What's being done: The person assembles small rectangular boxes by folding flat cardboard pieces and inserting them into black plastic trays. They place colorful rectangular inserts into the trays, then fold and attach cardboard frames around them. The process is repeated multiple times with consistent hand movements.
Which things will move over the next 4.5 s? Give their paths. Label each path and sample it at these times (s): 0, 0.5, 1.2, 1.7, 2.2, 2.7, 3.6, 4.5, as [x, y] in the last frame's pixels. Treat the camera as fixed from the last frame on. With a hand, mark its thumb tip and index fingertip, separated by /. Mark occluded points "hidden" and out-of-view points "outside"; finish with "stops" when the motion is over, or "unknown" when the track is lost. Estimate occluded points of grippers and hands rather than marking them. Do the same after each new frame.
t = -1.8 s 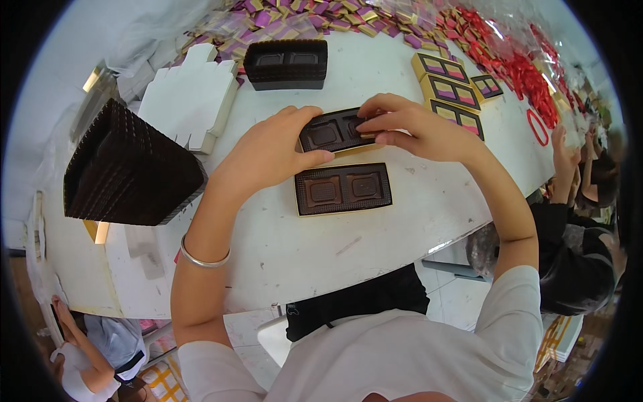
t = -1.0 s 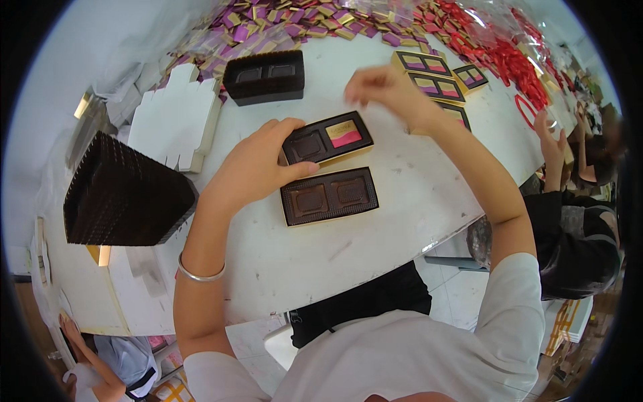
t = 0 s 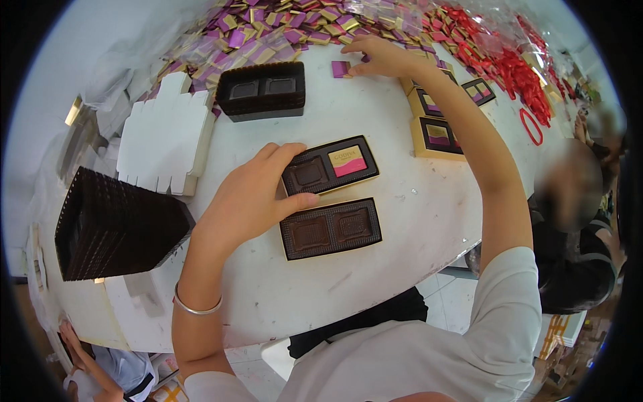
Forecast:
purple and gold chocolate square: [343, 69] [322, 109] [302, 142] [304, 176] [306, 176] [313, 174] stops
left hand: [313, 201]/[298, 152] [320, 166]/[294, 98] [289, 123]/[285, 117] [300, 160]/[293, 154] [299, 172]/[291, 156] [304, 167]/[286, 144] [293, 216]/[285, 206] [267, 188]/[252, 194]
right hand: [351, 68]/[342, 51] [344, 85]/[316, 105] [310, 143]/[311, 115] [325, 170]/[311, 162] [315, 179]/[319, 172] [357, 48]/[364, 35] [327, 242]/[318, 236] [435, 39]/[439, 31]

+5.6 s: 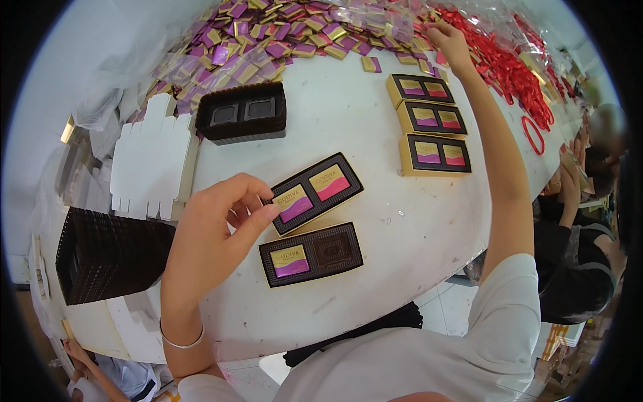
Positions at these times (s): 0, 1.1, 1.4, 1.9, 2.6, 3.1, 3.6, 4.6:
gold box with dark tray: [313, 194] [313, 194] [313, 194] [319, 197] [452, 144] [445, 137] stops
gold box with dark tray: [310, 255] [310, 255] [310, 255] [311, 259] [442, 173] [449, 174] stops
pink and gold chocolate square: [330, 182] [330, 182] [330, 182] [333, 183] hidden hidden hidden [461, 145]
purple and gold chocolate square: [292, 203] [292, 203] [292, 203] [297, 199] hidden hidden hidden [435, 137]
purple and gold chocolate square: [289, 261] [289, 261] [289, 261] [291, 261] hidden hidden [434, 171] [434, 171]
pink and gold chocolate square: hidden [343, 264] [324, 253] [329, 262] hidden hidden hidden [461, 178]
gold cardboard box base: [94, 295] [94, 295] [94, 295] [94, 295] [94, 295] [96, 264] [197, 342] [283, 255]
gold cardboard box base: hidden hidden hidden [102, 304] [102, 304] [109, 288] [243, 371] [333, 269]
left hand: [273, 208]/[266, 202] [321, 234]/[300, 239] [311, 249]/[299, 169] [313, 237]/[302, 165] [213, 349]/[204, 337] [104, 287]/[96, 269] [219, 353]/[218, 350] [247, 230]/[233, 195]
right hand: [426, 30]/[423, 28] [343, 229]/[323, 221] [343, 246]/[334, 240] [325, 271]/[325, 246] [435, 166]/[424, 124] [320, 198]/[296, 174] [296, 187]/[271, 166] [285, 159]/[276, 161]

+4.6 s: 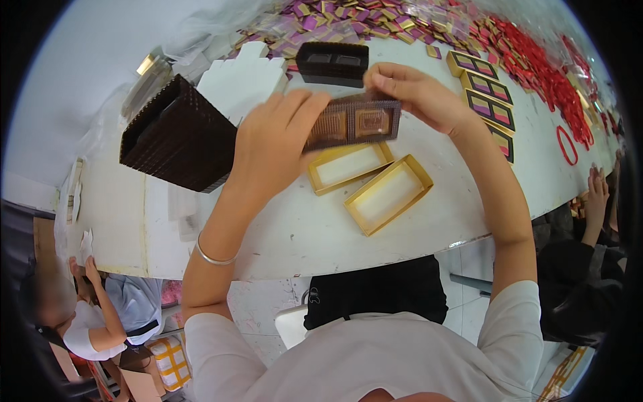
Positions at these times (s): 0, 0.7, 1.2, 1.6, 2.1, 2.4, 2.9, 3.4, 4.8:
gold cardboard box base: [350, 166] [362, 140] [353, 140] [347, 141] [344, 137] [349, 132] stops
gold cardboard box base: [389, 195] [389, 195] [389, 195] [389, 195] [389, 195] [389, 195] [382, 186] [393, 185] [402, 185]
dark brown plastic tray: [350, 123] [370, 124] [354, 132] [349, 134] stops
dark brown plastic tray: hidden hidden hidden hidden hidden [334, 59] [343, 42] [393, 183] [402, 183]
left hand: [321, 143]/[323, 101] [341, 165]/[346, 111] [330, 161]/[337, 114] [332, 162]/[336, 116] [333, 160]/[331, 112] [374, 219]/[371, 151] [350, 217]/[370, 151] [364, 209]/[380, 153] [381, 211]/[386, 154]
right hand: [369, 80]/[359, 89] [400, 127]/[377, 106] [392, 148]/[374, 135] [388, 140]/[369, 136] [376, 143]/[373, 138] [355, 72]/[355, 61] [370, 32]/[377, 43] [401, 166]/[410, 150] [433, 76]/[440, 66]

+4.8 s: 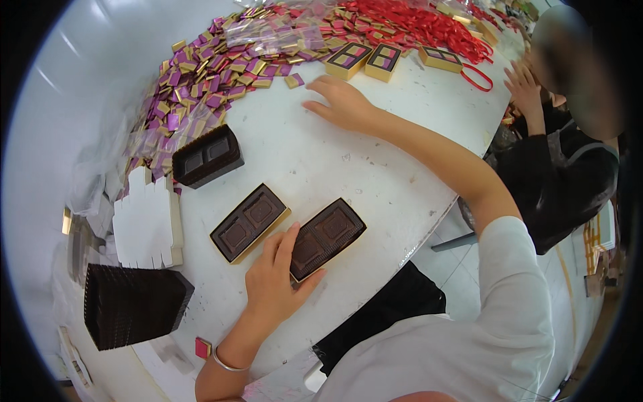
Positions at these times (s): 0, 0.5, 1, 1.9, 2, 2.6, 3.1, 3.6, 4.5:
gold cardboard box base: [250, 223] [250, 223] [250, 223] [264, 206] [265, 206] [263, 207] [264, 210] [274, 202] [266, 209]
dark brown plastic tray: [248, 222] [248, 222] [248, 222] [263, 205] [263, 205] [262, 206] [263, 210] [273, 201] [264, 208]
purple and gold chocolate square: [293, 80] [306, 103] [299, 113] [257, 223] [251, 228] [254, 224] [254, 217] [259, 212] [259, 212]
purple and gold chocolate square: hidden hidden hidden hidden hidden hidden hidden [260, 81] [276, 273]
left hand: [321, 271]/[294, 224] [325, 275]/[295, 226] [240, 242]/[209, 201] [271, 231]/[229, 192] [273, 233]/[232, 195] [271, 237]/[238, 205] [274, 235]/[240, 201] [277, 235]/[241, 200] [252, 240]/[258, 218]
right hand: [306, 107]/[309, 91] [310, 116]/[304, 101] [296, 122]/[286, 109] [271, 226]/[258, 217] [267, 232]/[256, 225] [268, 226]/[257, 224] [267, 221]/[258, 221] [255, 90]/[255, 81] [302, 285]/[277, 284]

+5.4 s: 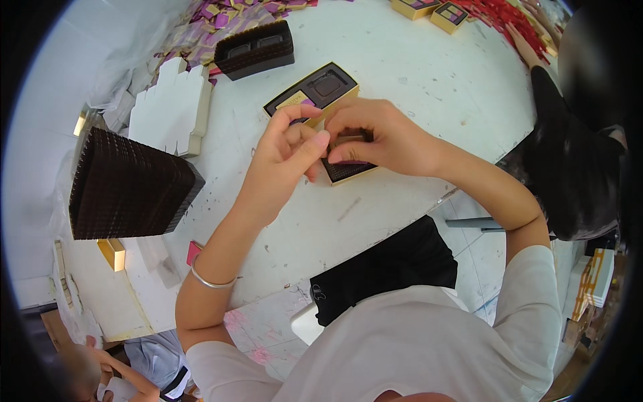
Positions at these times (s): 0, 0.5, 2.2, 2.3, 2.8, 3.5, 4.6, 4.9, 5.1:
gold cardboard box base: [311, 98] [311, 98] [320, 94] [322, 106] stops
gold cardboard box base: [360, 159] [356, 147] [369, 148] [369, 148] [369, 148] [369, 148] [368, 147] stops
dark brown plastic tray: [310, 95] [310, 95] [320, 91] [321, 103] stops
dark brown plastic tray: [359, 158] [356, 146] [369, 148] [369, 148] [369, 148] [369, 148] [368, 146] stops
purple and gold chocolate square: [323, 129] [339, 146] [351, 149] stops
pink and gold chocolate square: hidden hidden outside [345, 64] [344, 89] [336, 90] stops
pink and gold chocolate square: hidden hidden outside [372, 64] hidden hidden [386, 139] [387, 126] [421, 89]
left hand: [325, 137]/[317, 115] [341, 178]/[333, 120] [301, 143]/[287, 105] [304, 145]/[292, 109] [309, 140]/[294, 106] [315, 141]/[296, 109] [341, 181]/[350, 141] [341, 180]/[349, 142] [345, 187]/[349, 141]
right hand: [335, 162]/[331, 147] [363, 169]/[351, 143] outside [356, 62]/[341, 62] [366, 99]/[348, 88] [334, 83]/[332, 80] [396, 153]/[384, 132] [405, 138]/[396, 127] [428, 99]/[428, 90]

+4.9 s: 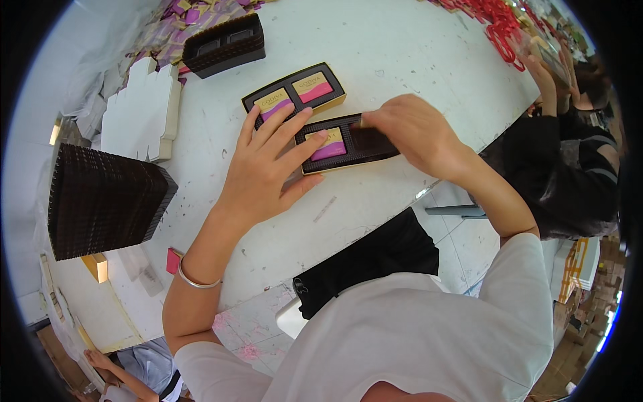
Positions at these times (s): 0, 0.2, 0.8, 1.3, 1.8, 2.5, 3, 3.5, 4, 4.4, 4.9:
gold cardboard box base: [293, 97] [293, 97] [293, 97] [293, 97] [389, 33] [444, 24] stops
gold cardboard box base: [348, 143] [345, 139] [340, 143] [346, 139] [410, 70] [451, 53] stops
dark brown plastic tray: [293, 95] [293, 95] [293, 95] [293, 95] [392, 29] [446, 22] stops
dark brown plastic tray: [348, 142] [345, 138] [340, 142] [345, 138] [414, 67] [454, 49] stops
purple and gold chocolate square: [274, 105] [274, 105] [274, 105] [276, 107] hidden hidden [437, 16] stops
purple and gold chocolate square: [327, 144] [327, 144] [327, 144] [328, 145] [384, 94] [444, 45] stops
pink and gold chocolate square: [312, 87] [312, 87] [312, 87] [311, 86] hidden hidden [459, 29] stops
pink and gold chocolate square: [363, 122] [400, 83] [342, 129] [360, 127] [417, 86] [466, 54] stops
gold cardboard box base: [95, 266] [95, 266] [95, 266] [95, 266] [95, 266] [89, 256] [239, 309] [325, 150] [325, 150] [337, 150] [318, 146]
dark brown plastic tray: hidden hidden hidden hidden hidden hidden [220, 43] [245, 5] [280, 112] [348, 136] [316, 141]
left hand: [316, 177]/[323, 138] [321, 184]/[323, 137] [322, 187]/[321, 138] [324, 186]/[323, 139] [319, 167]/[313, 152] [105, 244]/[95, 255] [240, 340]/[215, 289] [299, 191]/[275, 106] [266, 149]/[240, 102] [315, 192]/[297, 110] [299, 181]/[297, 124]
right hand: [381, 132]/[372, 121] [406, 93]/[407, 84] [360, 140]/[342, 126] [363, 134]/[346, 107] [409, 63]/[394, 41] [225, 137]/[191, 123] [252, 54]/[243, 47] [268, 12]/[278, 13] [320, 108]/[295, 79] [389, 147]/[355, 120] [381, 137]/[357, 125]

